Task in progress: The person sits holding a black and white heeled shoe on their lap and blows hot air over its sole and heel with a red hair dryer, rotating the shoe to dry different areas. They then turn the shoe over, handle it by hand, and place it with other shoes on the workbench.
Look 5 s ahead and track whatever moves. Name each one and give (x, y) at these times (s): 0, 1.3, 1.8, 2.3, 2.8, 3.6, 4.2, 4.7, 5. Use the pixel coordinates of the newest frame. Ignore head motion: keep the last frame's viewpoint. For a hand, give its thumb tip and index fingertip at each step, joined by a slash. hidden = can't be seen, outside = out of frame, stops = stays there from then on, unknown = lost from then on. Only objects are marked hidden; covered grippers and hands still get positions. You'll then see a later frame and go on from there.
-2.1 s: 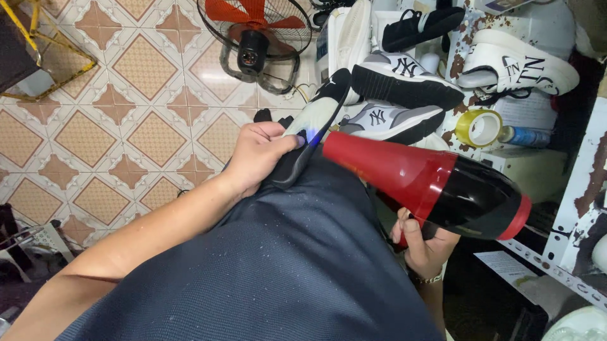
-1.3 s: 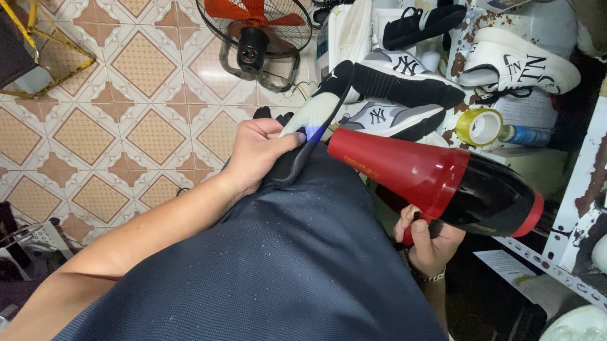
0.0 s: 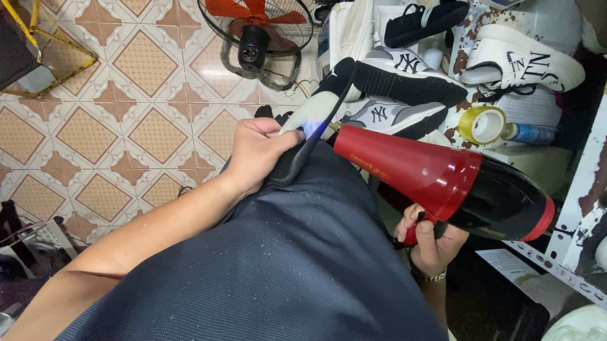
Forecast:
red and black hair dryer: (453, 187) (442, 179) (430, 162) (438, 168) (435, 171) (444, 173) (449, 173) (450, 176) (456, 176)
black and white strapped Puma shoe: (315, 120) (300, 101) (305, 92) (313, 95) (309, 92) (319, 81) (323, 84) stops
left hand: (299, 135)/(293, 145) (274, 94)/(288, 116) (277, 83)/(291, 109) (284, 85)/(301, 109) (282, 82)/(299, 103) (311, 124)/(305, 105) (312, 128)/(311, 105) (314, 127)/(314, 92) (313, 124)/(313, 70)
right hand: (424, 218)/(414, 213) (415, 210)/(406, 205) (403, 199)/(398, 198) (407, 204)/(398, 203) (407, 205)/(399, 203) (412, 205)/(405, 202) (413, 205)/(412, 195) (412, 209)/(420, 191) (420, 215)/(419, 192)

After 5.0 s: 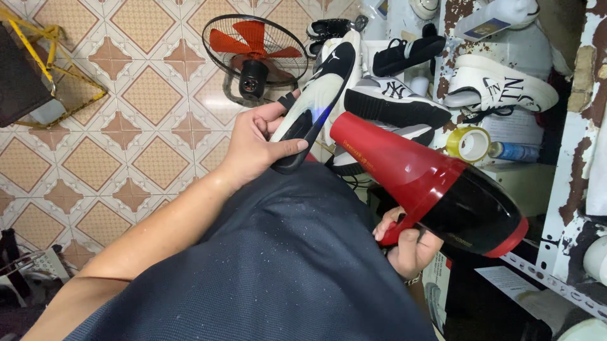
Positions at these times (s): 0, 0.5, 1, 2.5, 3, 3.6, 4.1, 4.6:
red and black hair dryer: (436, 188) (463, 140) (423, 117) (440, 196) (450, 201) (456, 202) (460, 196) (482, 193)
black and white strapped Puma shoe: (313, 106) (345, 134) (350, 151) (314, 110) (338, 119) (364, 114) (369, 112) (361, 104)
left hand: (304, 144)/(303, 97) (329, 168)/(331, 148) (343, 182)/(328, 183) (315, 149)/(311, 133) (336, 143)/(336, 130) (343, 145)/(351, 117) (346, 147)/(354, 110) (345, 142)/(345, 95)
right hand: (406, 225)/(405, 204) (399, 181)/(411, 172) (365, 162)/(385, 155) (408, 228)/(397, 228) (420, 231)/(415, 222) (427, 234)/(427, 227) (431, 231)/(424, 228) (442, 233)/(426, 233)

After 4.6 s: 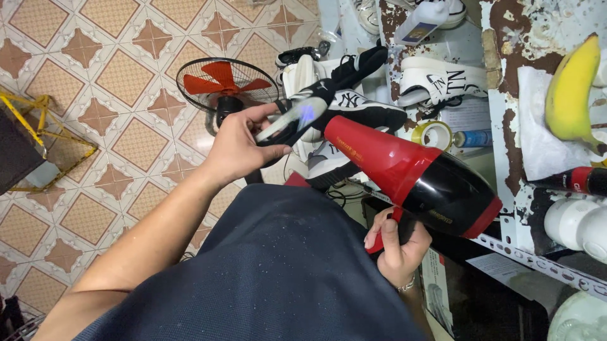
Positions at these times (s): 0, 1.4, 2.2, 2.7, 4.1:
red and black hair dryer: (417, 177) (414, 191) (406, 194) (407, 191) (555, 105)
black and white strapped Puma shoe: (296, 116) (294, 124) (292, 126) (296, 125) (283, 147)
left hand: (288, 152)/(282, 110) (244, 101)/(246, 124) (242, 104)/(244, 127) (246, 105)/(245, 128) (252, 123)/(244, 143)
right hand: (388, 221)/(378, 225) (390, 231)/(387, 217) (375, 231)/(380, 216) (376, 228)/(380, 215) (482, 129)/(522, 118)

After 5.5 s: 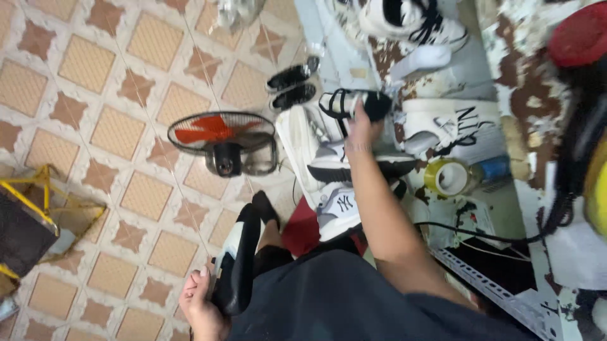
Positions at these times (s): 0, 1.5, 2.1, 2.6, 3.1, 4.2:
black and white strapped Puma shoe: (235, 258) (257, 277) (245, 301) (251, 335) outside (270, 306)
black and white strapped Puma shoe: (354, 104) (343, 261) (312, 299) (312, 293) (311, 304) (314, 292)
left hand: (201, 267)/(203, 284) (240, 275)/(222, 291) (244, 294)/(225, 300) outside outside (291, 333)/(303, 319)
right hand: (362, 102)/(370, 99) (366, 256)/(334, 227) (322, 296)/(279, 268) (317, 284)/(279, 260) (321, 286)/(281, 261) (319, 269)/(296, 242)

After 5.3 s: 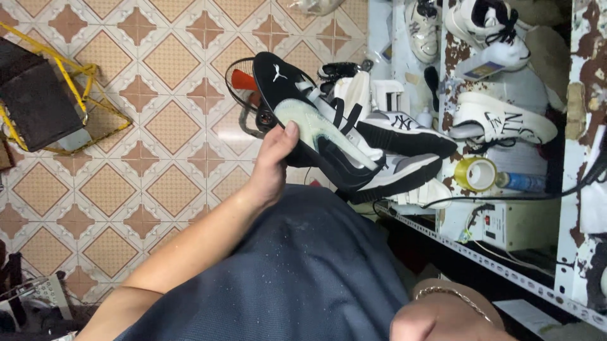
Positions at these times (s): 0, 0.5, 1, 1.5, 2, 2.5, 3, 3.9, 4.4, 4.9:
black and white strapped Puma shoe: (294, 152) (286, 152) (288, 152) (312, 115) (367, 150) (433, 180) (438, 172) (417, 142) (433, 70) (392, 81)
black and white strapped Puma shoe: (318, 121) (302, 119) (305, 119) (268, 138) (279, 177) (328, 138) (332, 147) (329, 56) (309, 40) (263, 56)
left hand: (290, 124)/(316, 127) (277, 125)/(302, 125) (279, 127)/(302, 127) (228, 143)/(266, 122) (235, 154)/(270, 145) (302, 115)/(347, 126) (310, 120)/(356, 133) (314, 15)/(354, 61) (293, 6)/(332, 40) (246, 24)/(272, 51)

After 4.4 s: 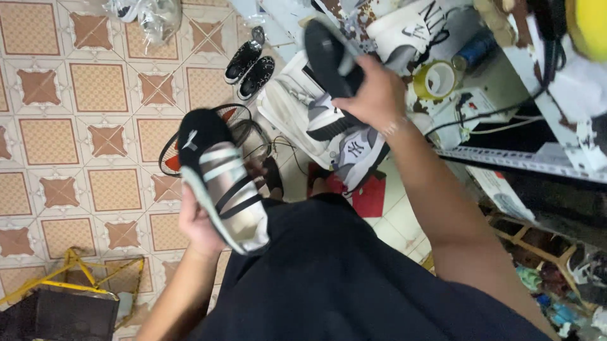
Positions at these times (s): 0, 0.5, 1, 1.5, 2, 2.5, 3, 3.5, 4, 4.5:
black and white strapped Puma shoe: (334, 59) (299, 56) (305, 71) (313, 79) stops
black and white strapped Puma shoe: (223, 182) (197, 204) (211, 178) (224, 170) (197, 182) (191, 183) (202, 167) (191, 173) (221, 159) (207, 175)
grey and white NY sneaker: (330, 118) (330, 118) (330, 118) (342, 111) (272, 79) (202, 37) (215, 85) stops
grey and white NY sneaker: (362, 156) (362, 156) (362, 156) (362, 156) (362, 156) (360, 137) (358, 135) (226, 5) (218, 3) (218, 3)
white sneaker with red and navy stripe: (411, 130) (411, 130) (411, 130) (411, 130) (411, 130) (411, 130) (411, 130) (411, 130) (392, 140) (338, 133)
left hand: (182, 180)/(237, 153) (160, 209)/(195, 181) (177, 180)/(213, 162) (188, 172)/(225, 156) (159, 186)/(200, 161) (153, 185)/(193, 161) (161, 167)/(211, 145) (152, 180)/(194, 149) (186, 158)/(231, 145) (168, 174)/(209, 155)
right hand: (337, 99)/(360, 59) (315, 75)/(317, 54) (317, 92)/(325, 61) (354, 129)/(334, 90) (291, 94)/(276, 43) (344, 116)/(376, 101) (369, 127)/(391, 121) (325, 99)/(343, 80) (369, 138)/(388, 144) (322, 151)/(340, 139)

